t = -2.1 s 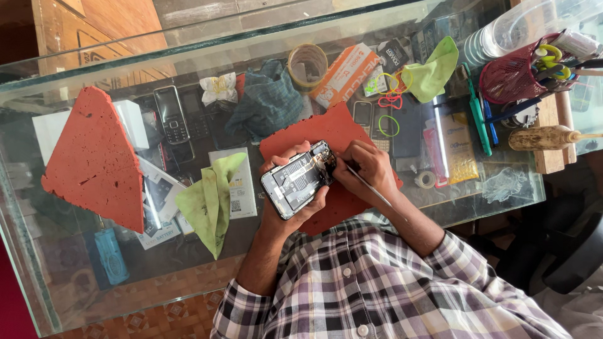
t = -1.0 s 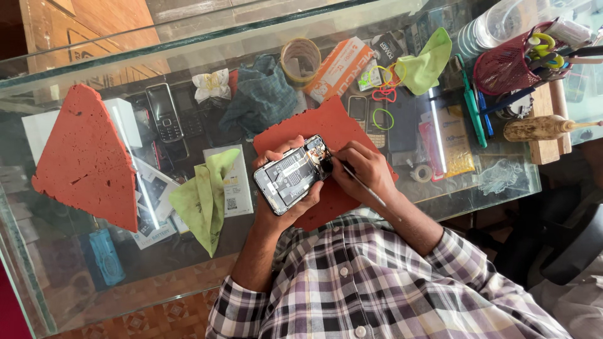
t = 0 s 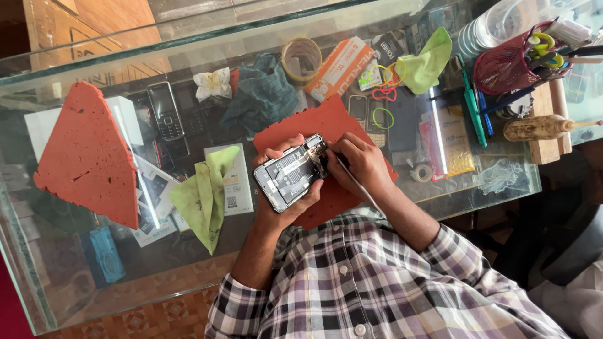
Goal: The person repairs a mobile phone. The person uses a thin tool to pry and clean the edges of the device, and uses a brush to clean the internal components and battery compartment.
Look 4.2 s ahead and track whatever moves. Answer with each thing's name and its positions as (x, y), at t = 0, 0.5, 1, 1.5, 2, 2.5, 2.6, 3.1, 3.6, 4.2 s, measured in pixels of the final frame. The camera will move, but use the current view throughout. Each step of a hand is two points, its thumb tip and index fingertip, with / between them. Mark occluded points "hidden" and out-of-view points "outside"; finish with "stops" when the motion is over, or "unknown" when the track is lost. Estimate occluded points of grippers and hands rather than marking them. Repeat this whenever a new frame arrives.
opened smartphone: (292, 173) (292, 176) (294, 177) (294, 176) (293, 177) (291, 175) (292, 176) (294, 175) (296, 176) (302, 183)
thin metal pry tool: (359, 186) (359, 182) (366, 179) (362, 178) (362, 183) (357, 176) (361, 177) (372, 195) (372, 197) (378, 207)
left hand: (322, 187)/(289, 151) (323, 188)/(286, 153) (322, 189)/(286, 157) (322, 189)/(285, 155) (322, 189)/(284, 156) (322, 189)/(285, 153) (322, 189)/(284, 153) (324, 187)/(283, 151) (324, 188)/(284, 152) (327, 190)/(292, 170)
right hand: (328, 155)/(334, 153) (326, 155)/(330, 149) (327, 155)/(328, 146) (332, 154)/(338, 152) (329, 154)/(338, 155) (329, 154)/(336, 153) (326, 152)/(330, 147) (338, 171)/(347, 171) (337, 168)/(344, 166) (344, 178)/(351, 177)

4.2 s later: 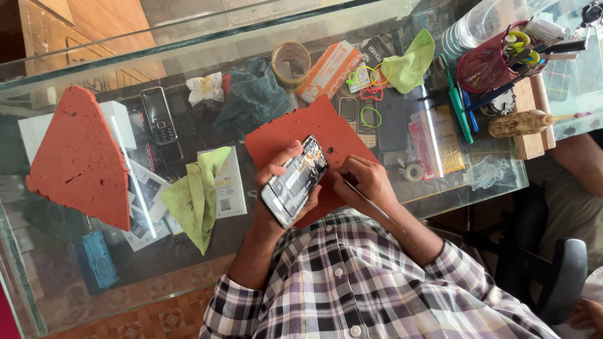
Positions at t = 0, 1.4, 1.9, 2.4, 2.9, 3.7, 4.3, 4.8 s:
opened smartphone: (295, 182) (295, 174) (299, 169) (299, 171) (299, 171) (299, 172) stops
thin metal pry tool: (371, 203) (455, 136) stops
stained squeeze bottle with nozzle: (521, 123) (521, 123) (529, 113) (390, 177) (388, 182) (410, 170) (528, 122) (514, 123)
green toothbrush: (457, 104) (457, 104) (457, 104) (457, 104) (457, 104) (457, 104) (457, 104) (459, 91)
left hand: (320, 188)/(285, 168) (280, 184)/(272, 159) (287, 183)/(277, 159) (289, 189)/(280, 165) (290, 191)/(282, 167) (289, 191)/(281, 166) (287, 180)/(281, 158) (296, 175)/(295, 166)
right hand: (337, 176)/(345, 175) (527, 124)/(561, 118) (517, 119)/(551, 115) (382, 190)/(391, 158) (381, 191)/(388, 164) (400, 177)/(418, 148) (509, 127)/(568, 116) (464, 117)/(475, 113)

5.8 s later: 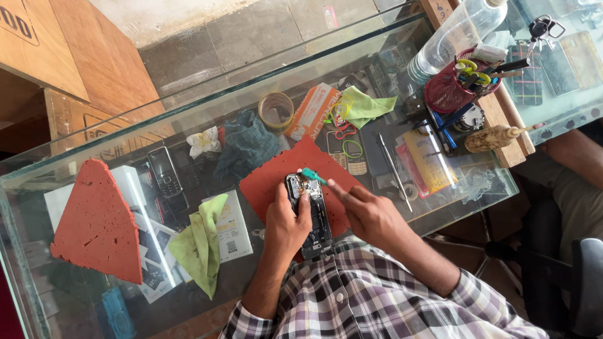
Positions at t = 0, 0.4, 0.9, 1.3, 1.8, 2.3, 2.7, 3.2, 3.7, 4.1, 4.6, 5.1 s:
green toothbrush: (337, 189) (348, 200) (338, 194) (341, 201) (351, 227) (356, 237) (359, 204) (343, 204) (336, 193) (329, 191) (324, 197) (336, 192)
left hand: (307, 193)/(298, 194) (305, 192)/(298, 195) (305, 193)/(298, 195) (311, 193)/(299, 187) (308, 192)/(296, 185) (306, 191)/(295, 186) (307, 191)/(294, 179) stops
right hand: (345, 209)/(330, 180) (362, 221)/(343, 190) (345, 215)/(334, 183) (353, 224)/(337, 190) (369, 256)/(351, 219) (366, 267)/(354, 225) (372, 230)/(355, 194) (355, 222)/(338, 190) (347, 223)/(330, 185) (336, 213)/(326, 180) (337, 215)/(324, 184) (350, 220)/(333, 185)

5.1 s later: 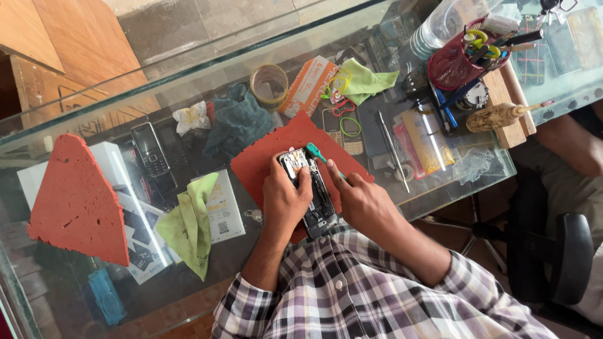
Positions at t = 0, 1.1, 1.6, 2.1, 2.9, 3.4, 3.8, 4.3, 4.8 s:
opened smartphone: (307, 192) (295, 183) stops
thin metal pry tool: (394, 152) (394, 152) (394, 149) (387, 193) (365, 234) (360, 236) (353, 234) (355, 233) (366, 239)
green toothbrush: (337, 171) (392, 179) (429, 124) stops
left hand: (307, 168)/(293, 155) (293, 162)/(276, 151) stops
right hand: (350, 201)/(335, 164) (394, 201)/(385, 165) (405, 170)/(409, 166) (393, 193)/(400, 191) (343, 213)/(337, 205) (339, 214)/(332, 200) (333, 209)/(328, 194) (330, 207)/(333, 203) (340, 215)/(339, 212)

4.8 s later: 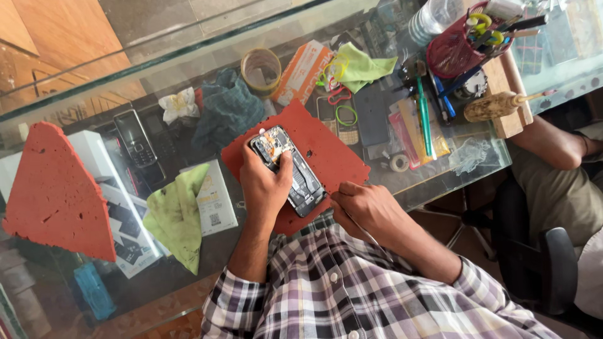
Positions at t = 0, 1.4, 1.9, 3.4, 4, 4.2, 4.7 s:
opened smartphone: (287, 171) (287, 184) stops
thin metal pry tool: (362, 230) (362, 206) (358, 211) (357, 210) (354, 211) stops
left hand: (286, 153)/(266, 139) (289, 186)/(267, 161) stops
right hand: (335, 206)/(334, 202) (334, 179)/(335, 169) (331, 182)/(331, 174) stops

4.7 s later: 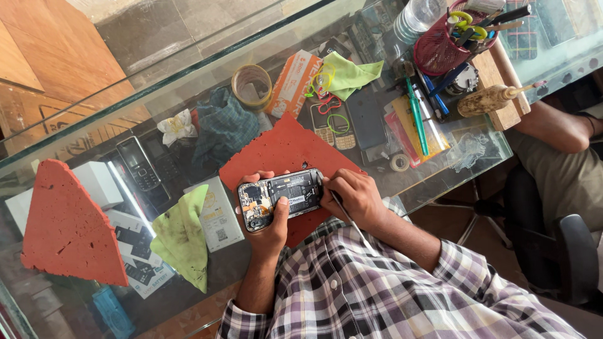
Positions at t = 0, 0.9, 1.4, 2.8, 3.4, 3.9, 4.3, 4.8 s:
thin metal pry tool: (350, 218) (356, 221) (358, 219) (357, 221) (355, 224) (355, 221) (356, 221) (360, 228)
right hand: (326, 189)/(328, 185) (330, 192)/(335, 192) (326, 189)/(334, 189) (325, 192)/(334, 191) (326, 192)/(334, 193) (327, 192)/(333, 191) (325, 193)/(333, 192) (330, 198)/(334, 199)

